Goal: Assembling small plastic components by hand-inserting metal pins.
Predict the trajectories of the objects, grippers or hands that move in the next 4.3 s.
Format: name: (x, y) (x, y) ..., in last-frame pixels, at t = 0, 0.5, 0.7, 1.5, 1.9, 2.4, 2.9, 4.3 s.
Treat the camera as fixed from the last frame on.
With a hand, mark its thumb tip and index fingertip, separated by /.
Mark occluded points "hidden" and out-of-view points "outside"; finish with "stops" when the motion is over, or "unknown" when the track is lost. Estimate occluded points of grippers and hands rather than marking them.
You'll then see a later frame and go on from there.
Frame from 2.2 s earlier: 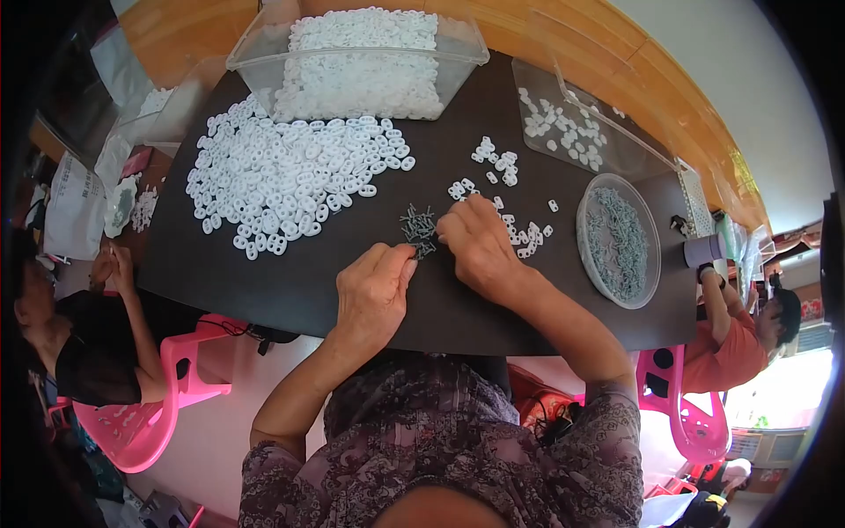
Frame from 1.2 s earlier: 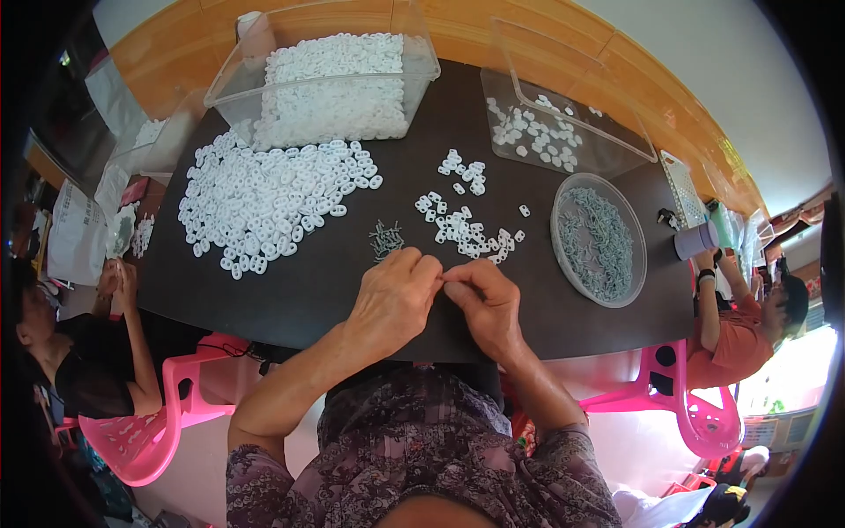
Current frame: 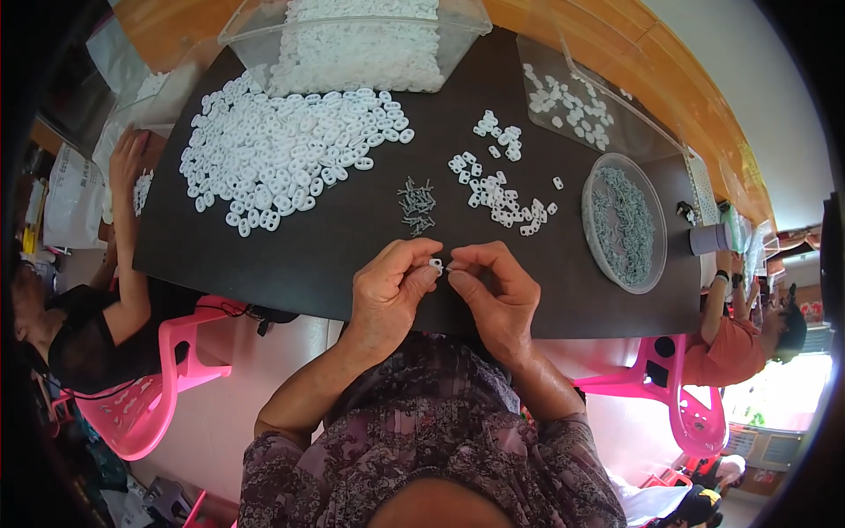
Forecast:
small white rectangular plastic insert: (436, 265) (431, 269) (430, 271) (425, 275) (421, 275) (418, 273) (421, 269) (432, 264)
left hand: (434, 271)/(437, 247) (427, 275)/(432, 252) (427, 278)/(432, 252) (423, 280)/(431, 252) (420, 280)/(425, 246) (415, 280)/(417, 251) (421, 278)/(422, 246) (430, 269)/(432, 240)
right hand: (456, 277)/(458, 255) (451, 279)/(452, 259) (449, 279)/(449, 259) (443, 281)/(441, 263) (439, 282)/(437, 263) (437, 279)/(436, 258) (438, 272)/(440, 255) (467, 235)/(460, 222)

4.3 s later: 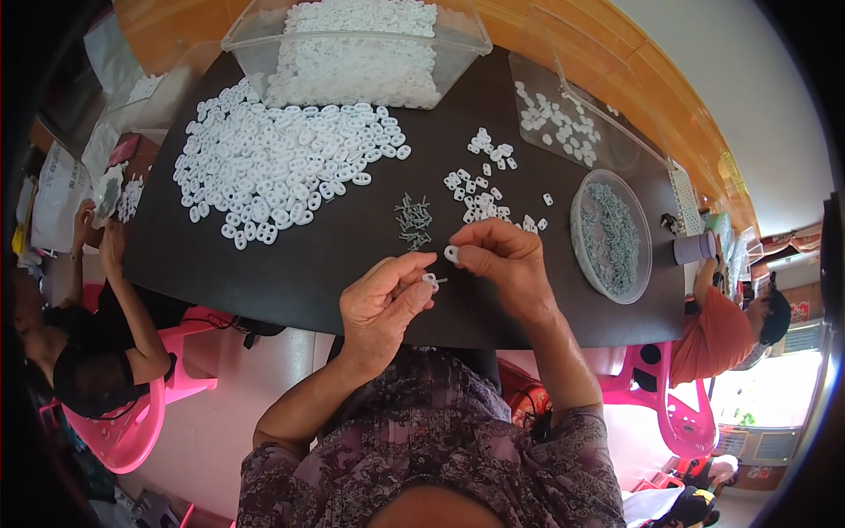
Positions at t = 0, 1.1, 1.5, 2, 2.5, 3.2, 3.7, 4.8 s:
white oval plastic shell: (452, 253) (441, 274) (438, 272) (429, 275) (427, 279) (432, 280) (430, 283) (423, 287)
left hand: (429, 285)/(430, 257) (421, 290)/(423, 272) (419, 287)/(416, 269) (415, 288)/(416, 274) (421, 290)/(420, 261) (422, 287)/(427, 262) (421, 294)/(423, 265) (414, 301)/(413, 272)
right hand: (464, 251)/(456, 239) (450, 271)/(441, 259) (448, 269)/(440, 257) (438, 275)/(433, 263) (438, 281)/(435, 267) (433, 299)/(438, 270) (430, 304)/(430, 272) (424, 301)/(426, 272)

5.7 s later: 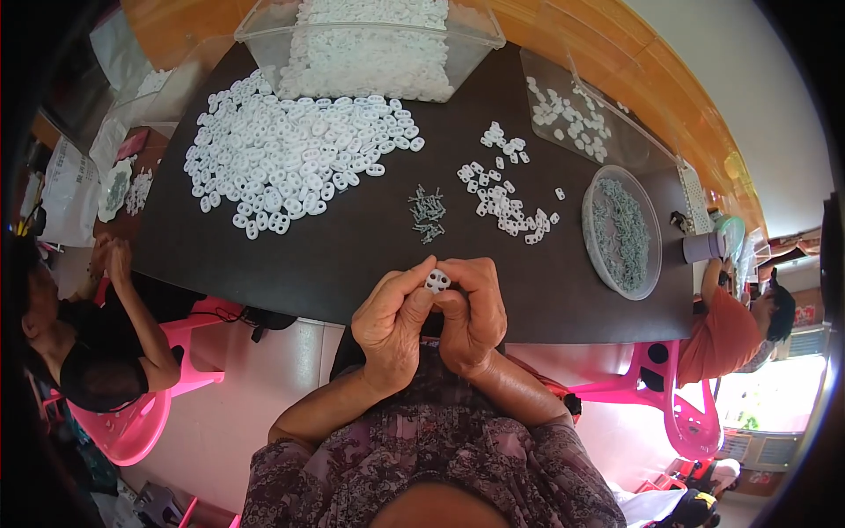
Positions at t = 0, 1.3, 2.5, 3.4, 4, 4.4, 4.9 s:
white oval plastic shell: (437, 280) (624, 87) hidden hidden hidden hidden hidden
small white rectangular plastic insert: hidden hidden hidden hidden (469, 205) (462, 250) (455, 261)
left hand: (430, 291)/(430, 260) (421, 249)/(428, 233) (411, 239)/(418, 230) (453, 176)/(454, 171) (463, 206)/(466, 195) (462, 252)/(461, 247) (454, 264)/(457, 256)
right hand: (430, 287)/(443, 265) (631, 90)/(632, 81) (452, 243)/(455, 244) (478, 249)/(483, 239) (487, 253)/(492, 243) (481, 266)/(485, 253) (469, 272)/(476, 257)

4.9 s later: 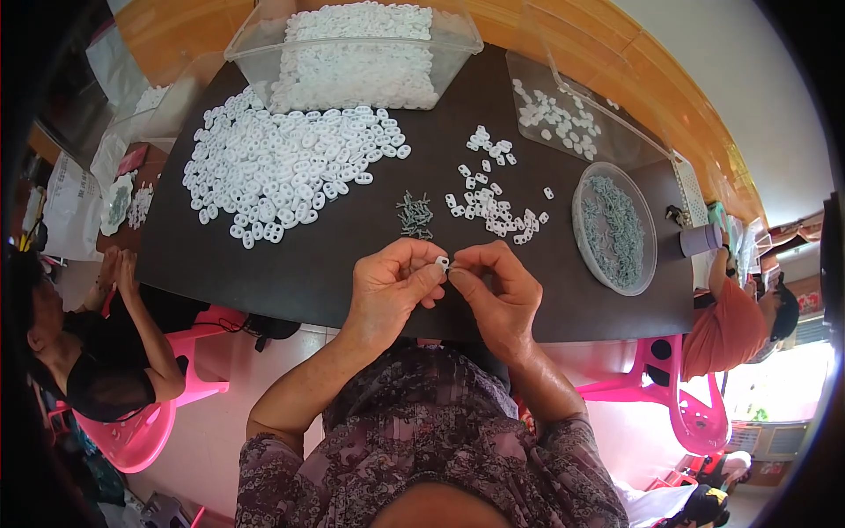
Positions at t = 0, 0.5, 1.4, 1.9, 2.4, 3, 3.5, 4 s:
small white rectangular plastic insert: (442, 263) (433, 266) (420, 268) (422, 274) (420, 277) (420, 280) (425, 274) (409, 276)
grey metal pin: (450, 267) (451, 267) (434, 273) (430, 278) (426, 281) (429, 278) (432, 276) (418, 276)
left hand: (441, 266)/(444, 259) (432, 269)/(435, 262) (419, 271)/(424, 256) (420, 275)/(426, 272) (420, 281)/(422, 277) (419, 282)/(422, 275) (426, 278)/(428, 272) (409, 277)/(412, 269)
right hand: (457, 273)/(463, 259) (454, 274)/(461, 258) (443, 280)/(445, 264) (438, 282)/(440, 270) (433, 285)/(436, 270) (434, 284)/(433, 273) (435, 279)/(438, 274) (481, 228)/(476, 218)

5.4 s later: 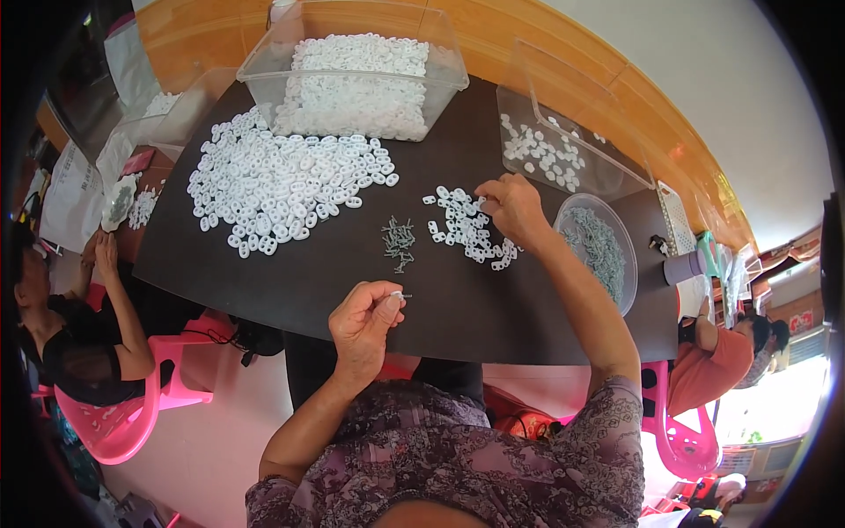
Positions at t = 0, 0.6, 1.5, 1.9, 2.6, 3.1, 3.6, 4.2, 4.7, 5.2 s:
small white rectangular plastic insert: (397, 296) (400, 297) (396, 293) (404, 296) (397, 304) (400, 304) (400, 307) (406, 308) (424, 318) (456, 320)
white oval plastic shell: hidden hidden (460, 208) (435, 278) (419, 295) (417, 293) (414, 298) (414, 302) (426, 311) (456, 312)
left hand: (397, 298)/(398, 289) (398, 300)/(401, 291) (395, 297)/(399, 287) (401, 299)/(405, 283) (400, 311)/(401, 292) (401, 310)/(400, 295) (401, 314)/(401, 298) (409, 314)/(407, 285) (413, 316)/(417, 293) (447, 319)/(447, 295)
right hand: (489, 204)/(481, 195) (484, 206)/(479, 200) (464, 213)/(459, 205) (441, 284)/(432, 263) (423, 299)/(417, 279) (423, 298)/(414, 279) (423, 303)/(412, 284) (421, 315)/(418, 293) (424, 329)/(430, 299) (453, 329)/(459, 302)

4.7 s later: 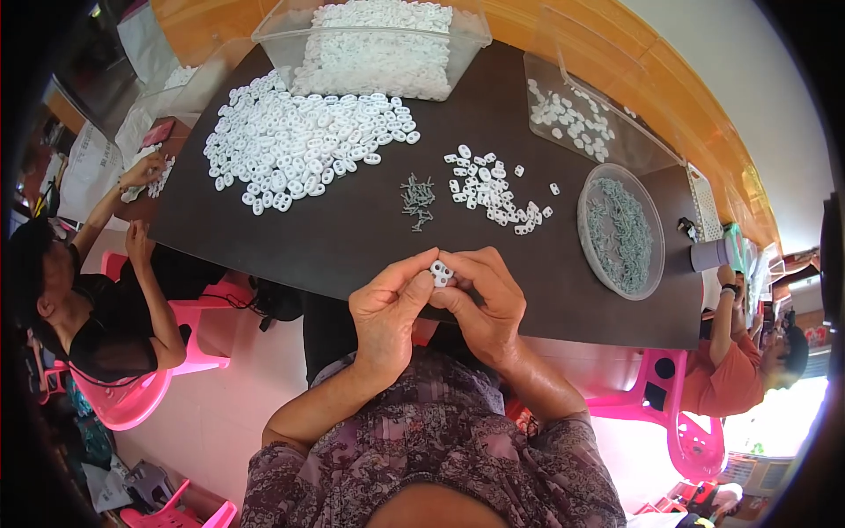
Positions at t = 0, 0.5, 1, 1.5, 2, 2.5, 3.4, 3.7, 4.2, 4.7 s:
small white rectangular plastic insert: (438, 279) (473, 282) (488, 273) (481, 279) (451, 283) (432, 285) (434, 285) (438, 279) hidden hidden
white oval plastic shell: (441, 271) (474, 274) (488, 267) (481, 274) (451, 278) (433, 281) (434, 282) (437, 278) (590, 167) hidden
left hand: (426, 275)/(433, 251) (463, 280)/(464, 255) (479, 275)/(480, 250) (474, 282)/(474, 262) (441, 285)/(445, 261) (419, 287)/(426, 269) (421, 281)/(429, 273) (424, 280)/(431, 264) (409, 336)/(417, 318) (308, 343)/(313, 338)
right hand: (439, 290)/(445, 258) (469, 292)/(477, 263) (485, 283)/(493, 251) (474, 290)/(490, 262) (442, 297)/(457, 264) (424, 297)/(440, 265) (428, 289)/(439, 270) (430, 285)/(445, 262) (591, 176)/(600, 165) (647, 120)/(647, 110)

